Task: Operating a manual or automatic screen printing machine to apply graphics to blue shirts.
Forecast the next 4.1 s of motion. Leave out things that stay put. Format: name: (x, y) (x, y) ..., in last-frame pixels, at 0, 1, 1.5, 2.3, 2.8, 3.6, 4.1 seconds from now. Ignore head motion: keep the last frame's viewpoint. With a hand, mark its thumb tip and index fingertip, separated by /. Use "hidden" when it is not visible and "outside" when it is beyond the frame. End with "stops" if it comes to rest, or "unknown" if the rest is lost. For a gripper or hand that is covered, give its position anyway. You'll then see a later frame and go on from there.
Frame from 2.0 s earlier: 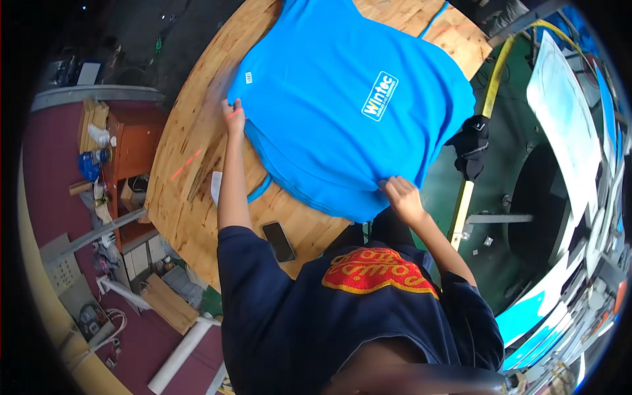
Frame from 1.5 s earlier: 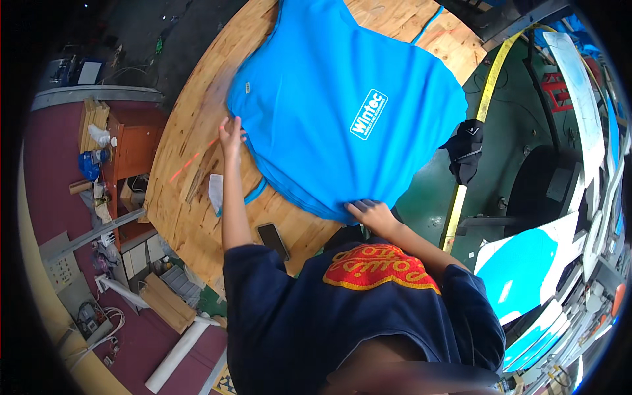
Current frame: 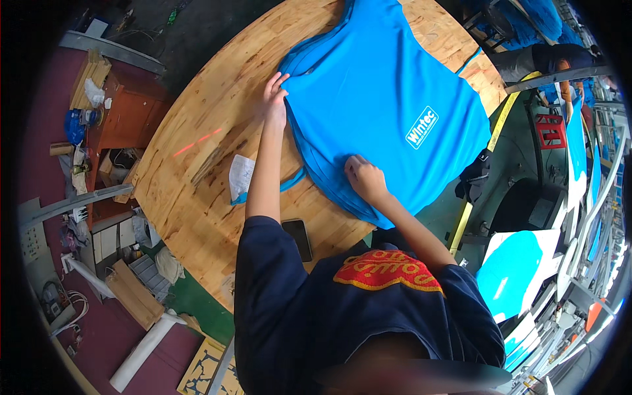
blue Wintec fabric panel: (380, 118) (381, 123) (398, 121) stops
blue Wintec fabric panel: (509, 272) (509, 272) (509, 272) (509, 272) (508, 273) (550, 298) (526, 284)
left hand: (288, 93)/(280, 72) (336, 169)/(326, 166) (323, 196)/(310, 191) (455, 161)/(464, 150) (470, 146)/(478, 131) (543, 332)/(550, 328) (478, 357)/(481, 356)
right hand: (347, 170)/(351, 168) (350, 184)/(347, 180) (480, 263)/(481, 257) (504, 315)/(498, 313) (523, 319)/(522, 316) (557, 384)/(568, 376) unknown

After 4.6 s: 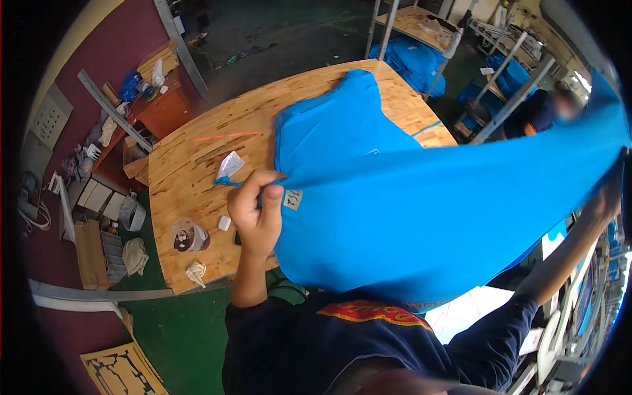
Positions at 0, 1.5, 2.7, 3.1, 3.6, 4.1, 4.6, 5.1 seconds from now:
blue Wintec fabric panel: (425, 217) (341, 146) (346, 152) (341, 151) (348, 152) (359, 151) (352, 150) (371, 171)
left hand: (284, 181)/(282, 178) (283, 118)/(280, 120) (290, 166)/(282, 166) (289, 167)/(284, 165) (281, 184)/(270, 167) (349, 225)/(355, 206) (343, 238)/(350, 227) (384, 298)/(393, 295)
right hand: (616, 154)/(606, 133) (354, 206)/(358, 199) (332, 226)/(335, 222) (331, 226)/(334, 223) (418, 183)/(418, 186) (429, 169)/(432, 172) (424, 180)/(428, 172) (435, 309)/(441, 303)

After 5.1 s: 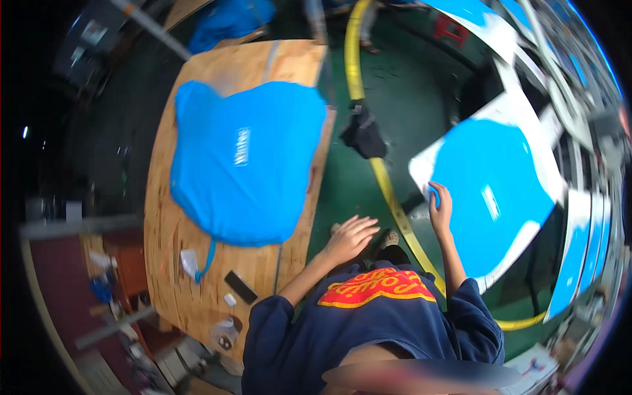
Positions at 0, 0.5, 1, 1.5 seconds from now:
blue Wintec fabric panel: (489, 193) (489, 193) (500, 188) (537, 233)
left hand: (373, 241)/(378, 230) (597, 296)/(600, 308) (605, 286)/(594, 303) (536, 200)/(544, 195)
right hand: (433, 195)/(432, 185) (528, 246)/(527, 245) (544, 218)/(541, 217) (596, 258)/(595, 244)

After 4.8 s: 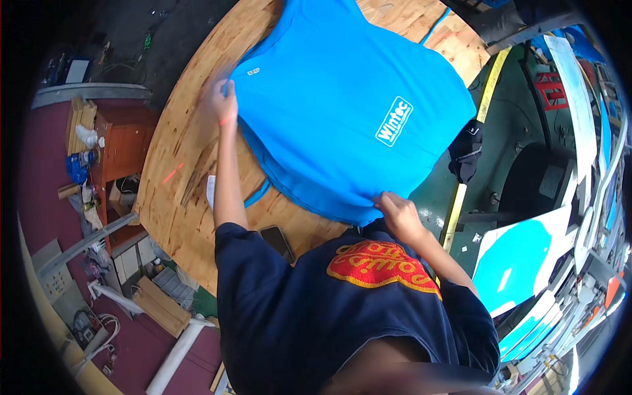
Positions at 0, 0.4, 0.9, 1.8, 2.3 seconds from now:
blue Wintec fabric panel: (351, 114) (344, 110) (352, 111) (368, 110) (368, 110)
left hand: (230, 80)/(226, 80) (225, 97)/(219, 92) (314, 194)/(313, 188) (386, 208)/(394, 189) (413, 240)/(414, 227)
right hand: (379, 207)/(379, 203) (354, 227)/(350, 218) (462, 109)/(466, 109) (493, 270)/(498, 266) (511, 296)/(505, 289)

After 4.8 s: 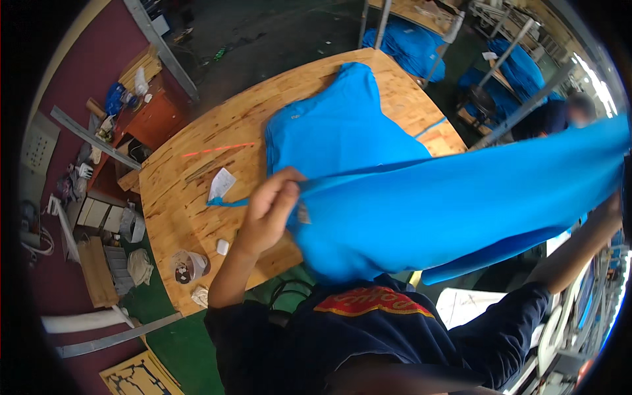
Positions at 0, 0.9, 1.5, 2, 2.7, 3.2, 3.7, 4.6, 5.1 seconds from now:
blue Wintec fabric panel: (434, 212) (348, 180) (349, 184) (347, 186) (351, 180) (350, 184) (350, 184) (354, 178) (353, 162)
left hand: (295, 182)/(305, 190) (286, 126)/(286, 130) (283, 141)/(277, 130) (274, 135)/(273, 122) (303, 210)/(297, 200) (292, 211)/(286, 208) (286, 211)/(281, 211) (294, 200)/(290, 185) (353, 257)/(364, 237)
right hand: (618, 155)/(616, 149) (371, 78)/(367, 80) (351, 234)/(354, 229) (340, 255)/(337, 249) (418, 196)/(422, 194) (445, 194)/(444, 197) (441, 203)/(443, 204) (328, 258)/(328, 250) (413, 321)/(417, 317)

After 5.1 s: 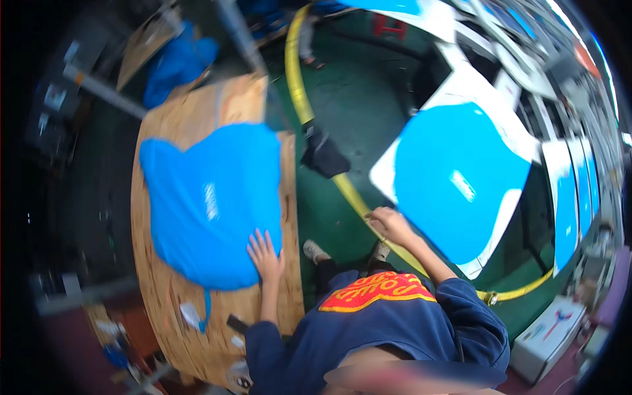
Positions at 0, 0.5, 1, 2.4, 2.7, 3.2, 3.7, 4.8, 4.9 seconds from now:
blue Wintec fabric panel: (459, 180) (459, 180) (456, 169) (249, 215) (198, 206) (230, 216) (228, 214) stops
left hand: (283, 250)/(266, 232) (358, 265)/(354, 256) (426, 204)/(429, 188) (158, 346)/(153, 348) (125, 295)/(126, 295) (153, 245)/(158, 248) (158, 227)/(154, 223) unknown
right hand: (375, 225)/(373, 219) (516, 191)/(503, 194) (537, 159)/(529, 152) unknown

